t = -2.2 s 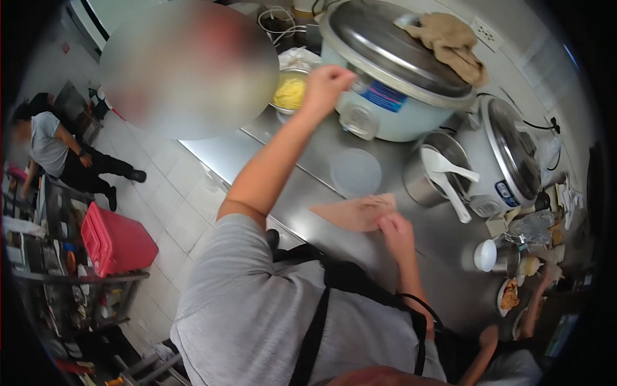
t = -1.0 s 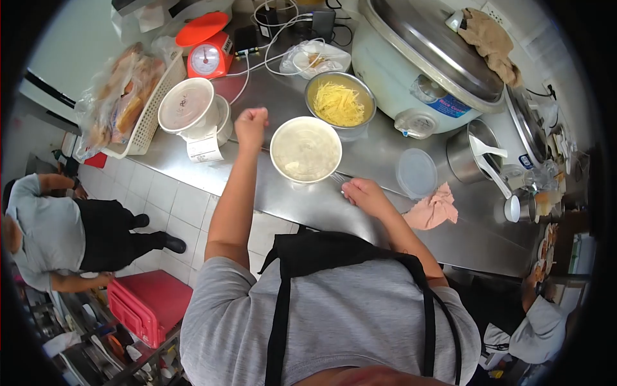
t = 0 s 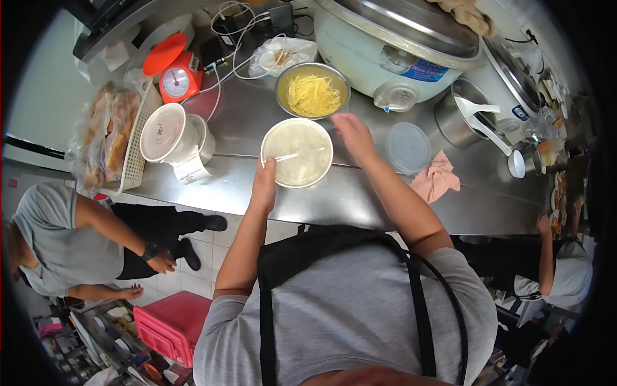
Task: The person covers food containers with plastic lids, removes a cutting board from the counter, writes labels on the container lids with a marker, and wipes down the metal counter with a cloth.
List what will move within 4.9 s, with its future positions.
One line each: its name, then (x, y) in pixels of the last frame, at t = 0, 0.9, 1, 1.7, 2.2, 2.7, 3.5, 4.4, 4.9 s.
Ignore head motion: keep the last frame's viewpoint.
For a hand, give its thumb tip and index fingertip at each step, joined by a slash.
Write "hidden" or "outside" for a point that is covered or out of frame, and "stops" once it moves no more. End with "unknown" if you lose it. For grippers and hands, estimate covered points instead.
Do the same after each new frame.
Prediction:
white marker pen: hidden hidden hidden hidden hidden (559, 151) (371, 127) (317, 151) (319, 160)
black marker cap: hidden hidden hidden hidden hidden hidden (249, 188) (262, 174) (266, 183)
strip of clear tape: (293, 155) (322, 156) (322, 156) (322, 156) (322, 156) hidden hidden hidden hidden
left hand: (270, 157)/(271, 150) (221, 155)/(219, 148) (222, 153)/(216, 147) (271, 204)/(260, 199) (318, 228)/(305, 231) (418, 154)/(410, 138) (268, 180)/(271, 185) (276, 166)/(268, 165) (280, 176)/(270, 175)
right hand: (334, 120)/(329, 125) (443, 156)/(439, 137) (497, 169)/(492, 145) (525, 100)/(524, 102) (521, 94)/(522, 99) (566, 156)/(562, 148) (361, 117)/(348, 125) (290, 160)/(298, 160) (297, 167)/(305, 167)

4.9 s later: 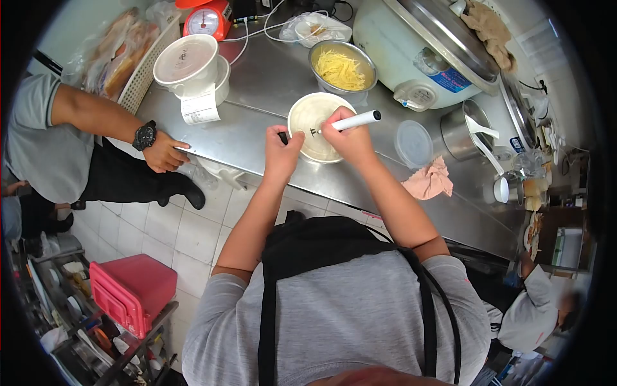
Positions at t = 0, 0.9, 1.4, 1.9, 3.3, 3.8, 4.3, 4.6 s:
white lidded food container: (320, 126) (320, 126) (320, 126) (318, 125) (183, 32) stops
white marker pen: (350, 123) (361, 118) (372, 114) (377, 130) (298, 94) (339, 114) (375, 142) (480, 170)
black marker cap: (282, 137) (283, 137) (282, 138) (277, 128) (255, 127) (305, 139) (348, 151) (466, 157)
left hand: (300, 132)/(287, 130) (302, 133)/(287, 129) (302, 133)/(288, 130) (290, 126)/(280, 119) (236, 129)/(257, 102) (293, 139)/(303, 106) (350, 138)/(349, 135) (395, 145)/(391, 125)
right hand: (326, 124)/(333, 126) (334, 119)/(340, 120) (342, 118)/(349, 120) (356, 113)/(358, 104) (268, 108)/(280, 105) (307, 127)/(314, 122) (388, 127)/(390, 134) (486, 174)/(487, 170)

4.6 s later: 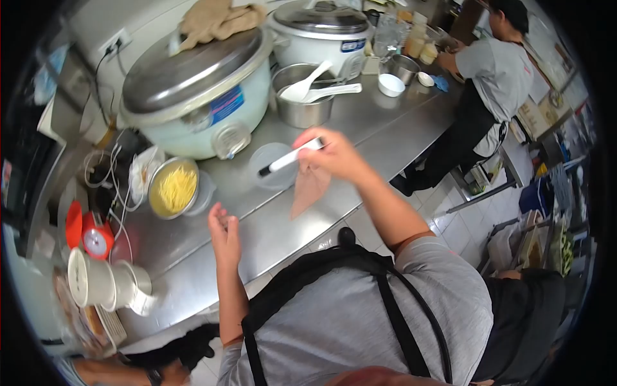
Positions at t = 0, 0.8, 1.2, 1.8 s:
white marker pen: (291, 157) (380, 27) hidden hidden
black marker cap: (264, 172) (371, 29) hidden hidden
pink cloth: (309, 185) (309, 185) (309, 185) (314, 171)
left hand: (232, 217)/(219, 204) (310, 149)/(298, 145) (306, 147)/(290, 142) (319, 144)/(308, 138)
right hand: (300, 153)/(300, 145) (380, 24)/(380, 25) (370, 23)/(372, 23) (478, 94)/(487, 75)

